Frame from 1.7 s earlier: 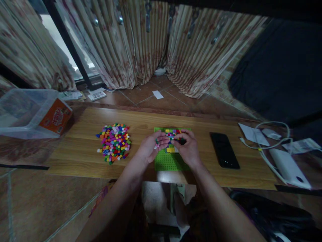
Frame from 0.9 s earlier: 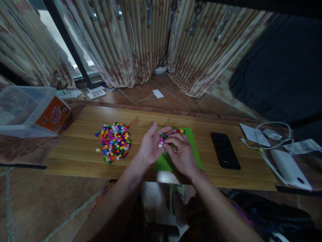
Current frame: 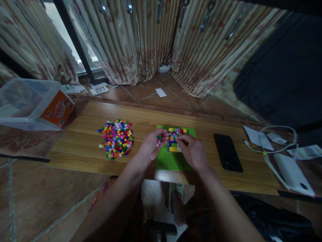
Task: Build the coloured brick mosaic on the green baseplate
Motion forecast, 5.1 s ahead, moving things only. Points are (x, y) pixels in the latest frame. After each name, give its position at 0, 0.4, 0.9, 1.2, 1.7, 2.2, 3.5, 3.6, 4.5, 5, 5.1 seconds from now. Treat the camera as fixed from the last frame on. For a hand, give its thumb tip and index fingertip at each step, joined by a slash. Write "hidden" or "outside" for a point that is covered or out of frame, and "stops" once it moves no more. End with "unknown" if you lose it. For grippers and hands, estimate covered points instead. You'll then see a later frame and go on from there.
handful of small coloured bricks: (159, 141) (159, 141) (159, 140) (160, 140) (165, 144) (165, 145) (160, 140) (160, 140) (161, 142) (167, 144) (168, 144)
small green brick: hidden hidden hidden hidden (167, 139) (169, 142) (159, 139) (159, 139) (162, 139) (171, 140) (171, 140)
left hand: (164, 132)/(167, 132) (164, 132)/(166, 132) (165, 131)/(166, 132) (163, 129)/(167, 132) (164, 126)/(174, 133) (169, 129)/(175, 135) (164, 130)/(167, 132) (164, 130)/(167, 132) (164, 127)/(170, 131) (164, 123)/(177, 131) (165, 123)/(178, 131)
right hand: (179, 140)/(175, 141) (179, 139)/(177, 139) (177, 137)/(182, 136) (177, 136)/(181, 137) (175, 138)/(172, 134) (180, 136)/(178, 135) (182, 136)/(181, 139) (184, 135)/(183, 139) (180, 137)/(185, 139) (173, 142)/(168, 138) (173, 141)/(169, 139)

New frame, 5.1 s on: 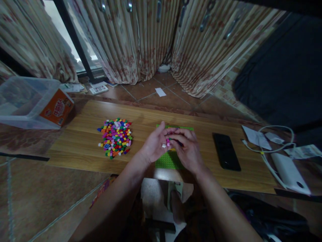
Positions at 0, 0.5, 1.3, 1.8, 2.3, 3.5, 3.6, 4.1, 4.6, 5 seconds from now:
handful of small coloured bricks: (167, 143) (155, 140) (159, 142) (159, 141) (159, 141) (166, 141) (163, 139) (157, 139) stops
small green brick: (170, 139) (182, 139) (180, 138) (180, 137) (179, 138) hidden hidden hidden hidden hidden
small pink brick: (169, 145) hidden hidden hidden hidden (170, 142) (178, 136) (181, 139) (181, 138) (181, 136)
small magenta brick: hidden hidden hidden hidden hidden (168, 137) (164, 137) (158, 137) stops
left hand: (164, 122)/(177, 130) (162, 128)/(165, 130) (166, 130)/(167, 132) (165, 130)/(167, 132) (166, 130)/(167, 132) (160, 120)/(175, 126) (159, 121)/(171, 126) (160, 125)/(165, 128) stops
right hand: (172, 140)/(167, 138) (185, 140)/(182, 139) (182, 139)/(179, 138) (182, 136)/(183, 140) (180, 136)/(183, 140) (172, 141)/(170, 141) (180, 138)/(178, 139) (183, 139)/(180, 140) (182, 138)/(180, 139) (184, 135)/(185, 139)

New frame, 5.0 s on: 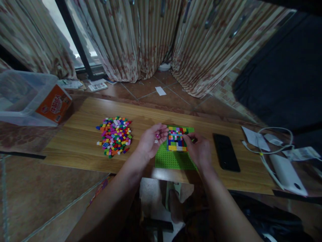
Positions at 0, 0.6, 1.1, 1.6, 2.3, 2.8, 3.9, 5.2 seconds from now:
handful of small coloured bricks: (157, 138) (161, 140) (168, 144) (169, 147) (160, 140) (158, 140) (165, 142) hidden
small magenta brick: (158, 136) (162, 137) (170, 140) (173, 142) (184, 139) (185, 138) hidden hidden
left hand: (161, 125)/(166, 127) (163, 123)/(170, 128) (165, 121)/(180, 129) (169, 122)/(184, 130) (160, 120)/(168, 125) (159, 120)/(167, 124) (161, 119)/(175, 125) (171, 132)/(170, 132)
right hand: (185, 135)/(186, 139) (181, 135)/(185, 142) (171, 141)/(169, 138) (175, 144)/(171, 145) (186, 140)/(182, 141) (187, 138)/(185, 139) (190, 134)/(191, 133) (186, 139)/(184, 139)

